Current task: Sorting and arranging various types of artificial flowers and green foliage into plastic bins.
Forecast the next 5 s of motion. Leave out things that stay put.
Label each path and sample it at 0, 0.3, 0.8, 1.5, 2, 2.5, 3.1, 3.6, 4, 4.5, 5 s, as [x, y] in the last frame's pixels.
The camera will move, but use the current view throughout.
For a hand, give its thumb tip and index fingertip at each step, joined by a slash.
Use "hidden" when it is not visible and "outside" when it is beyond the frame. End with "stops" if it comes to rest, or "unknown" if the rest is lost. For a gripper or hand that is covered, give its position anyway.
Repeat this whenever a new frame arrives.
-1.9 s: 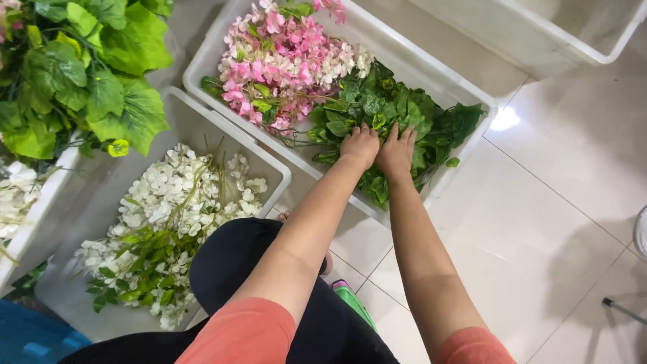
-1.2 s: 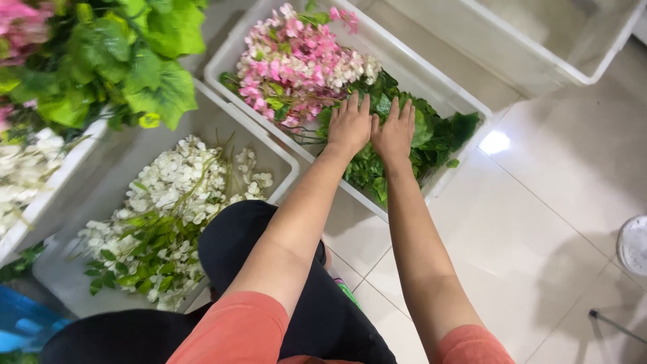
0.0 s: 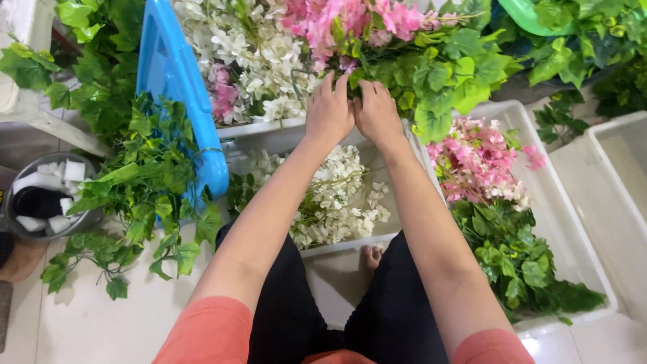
white artificial flower stem: hidden hidden [276, 65] [299, 53] [299, 52] [284, 52] [304, 58] [302, 56] [288, 51] [354, 55] [331, 92]
left hand: [353, 104]/[344, 75] [314, 85]/[310, 66] [283, 98]/[281, 96] [315, 131]/[312, 125] [306, 93]/[310, 92] [299, 88]/[306, 83] [312, 100]/[314, 95] [315, 100]/[310, 92] [299, 88]/[305, 84] [366, 150]/[355, 158] [316, 84]/[297, 90]
right hand: [356, 100]/[361, 81] [337, 94]/[341, 81] [292, 109]/[292, 95] [327, 82]/[318, 83] [324, 122]/[322, 119] [306, 128]/[309, 126] [316, 126]/[312, 124] [319, 117]/[319, 117] [313, 137]/[311, 138] [335, 113]/[345, 108] [334, 144]/[344, 134]

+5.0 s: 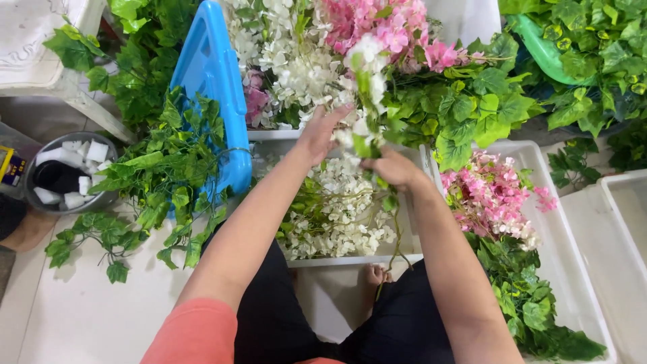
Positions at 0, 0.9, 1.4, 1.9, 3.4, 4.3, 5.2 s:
white artificial flower stem: [366, 111] [354, 129] [369, 160] [360, 142] [341, 127] [351, 185] [319, 172]
left hand: [357, 102]/[333, 106] [362, 136]/[362, 137] [381, 156]/[361, 163] [357, 133]/[349, 137] [327, 100]/[333, 108] [350, 175]/[371, 150] [303, 203]/[308, 168]
right hand: [362, 162]/[372, 153] [396, 133]/[392, 125] [394, 144]/[377, 153] [365, 151]/[366, 168] [359, 163]/[359, 143] [371, 181]/[376, 165] [344, 206]/[343, 175]

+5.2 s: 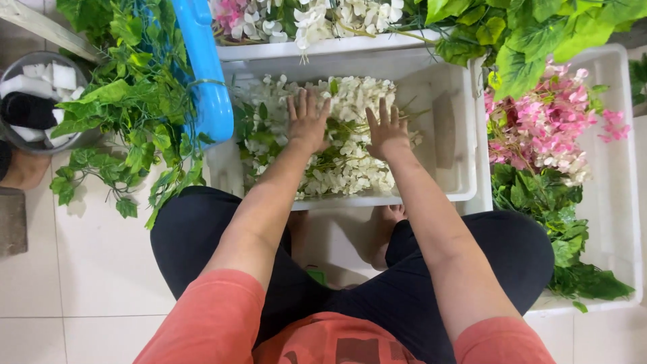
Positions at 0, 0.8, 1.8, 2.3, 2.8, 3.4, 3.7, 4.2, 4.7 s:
left hand: [321, 141]/[327, 98] [312, 171]/[322, 128] [353, 113]/[350, 116] outside [365, 2]/outside [374, 15]/outside [442, 38]/outside [450, 55]/[470, 22] [448, 10]/outside
right hand: [369, 146]/[369, 108] [354, 172]/[351, 132] [359, 101]/[362, 104] [391, 10]/outside [392, 16]/[383, 8] outside [502, 37]/[536, 11] [490, 30]/[527, 1] outside

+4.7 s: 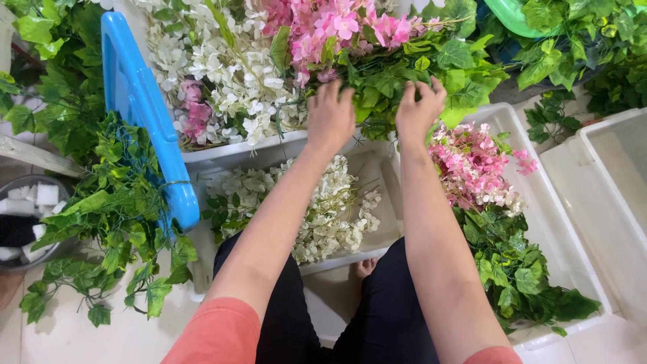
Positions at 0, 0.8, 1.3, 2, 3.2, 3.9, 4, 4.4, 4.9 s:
bunch of large green artificial leaves: [399, 83] [399, 83] [395, 77] [395, 68] [380, 44] [329, 14] [329, 17] [407, 75] [366, 47]
left hand: [348, 105]/[350, 89] [359, 105]/[353, 118] [340, 112]/[332, 119] [332, 88]/[342, 88] [306, 77]/[317, 69] [260, 64]/[267, 53] [259, 63]/[265, 58] [362, 137]/[359, 138] [359, 115]/[360, 103]
right hand: [410, 83]/[408, 84] [396, 84]/[413, 82] [364, 120]/[363, 114] [378, 105]/[380, 101] [370, 92]/[367, 109] [356, 113]/[357, 102] [353, 112]/[355, 103] [371, 103]/[369, 103] [357, 88]/[358, 99]

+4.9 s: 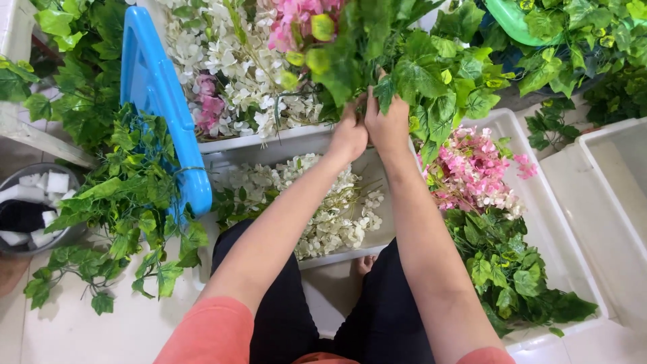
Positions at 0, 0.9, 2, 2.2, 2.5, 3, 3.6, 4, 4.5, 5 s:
bunch of large green artificial leaves: [374, 45] [339, 29] [428, 52] [422, 45] [365, 43] [392, 35] [482, 46] [468, 38] [374, 41] [446, 35]
left hand: [365, 113]/[366, 101] [308, 95]/[310, 100] [380, 119]/[382, 109] [362, 94]/[357, 92] [347, 74]/[328, 65] [338, 71]/[342, 72] [299, 76]/[300, 73] [326, 92]/[322, 87] [343, 95]/[340, 103] [326, 95]/[315, 85]
right hand: [364, 85]/[365, 96] [366, 107]/[364, 88] [382, 94]/[380, 98] [385, 98]/[383, 100] [359, 118]/[363, 128] [388, 96]/[383, 106] [479, 90]/[470, 99] [453, 86]/[441, 92] [361, 107]/[355, 120] [410, 92]/[397, 102]

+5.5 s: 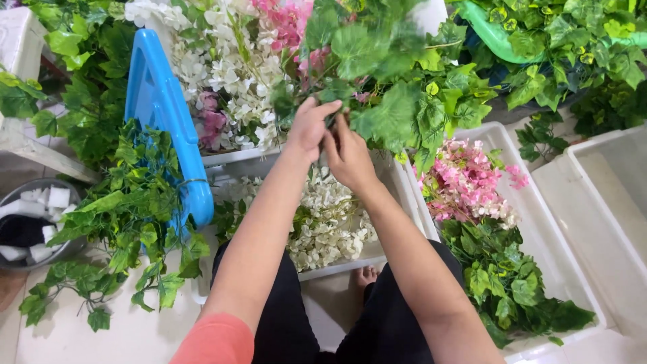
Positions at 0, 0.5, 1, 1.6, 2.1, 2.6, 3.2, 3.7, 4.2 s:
bunch of large green artificial leaves: [364, 63] [375, 94] [393, 80] [358, 44] [383, 55] [419, 76] [471, 126] [632, 220] [619, 271]
left hand: [339, 100]/[336, 95] [303, 134]/[304, 139] [307, 119]/[313, 119] [328, 94]/[340, 102] [346, 100]/[353, 109] [364, 130]/[356, 127] [401, 161]/[411, 124] [523, 203]/[541, 176] [527, 248]/[541, 225]
right hand: [325, 138]/[334, 115] [406, 114]/[405, 107] [421, 102]/[420, 93] [369, 119]/[361, 130] [427, 105]/[422, 102] [403, 115]/[400, 76] [442, 129]/[452, 111] [574, 198]/[598, 183] [565, 252]/[584, 241]

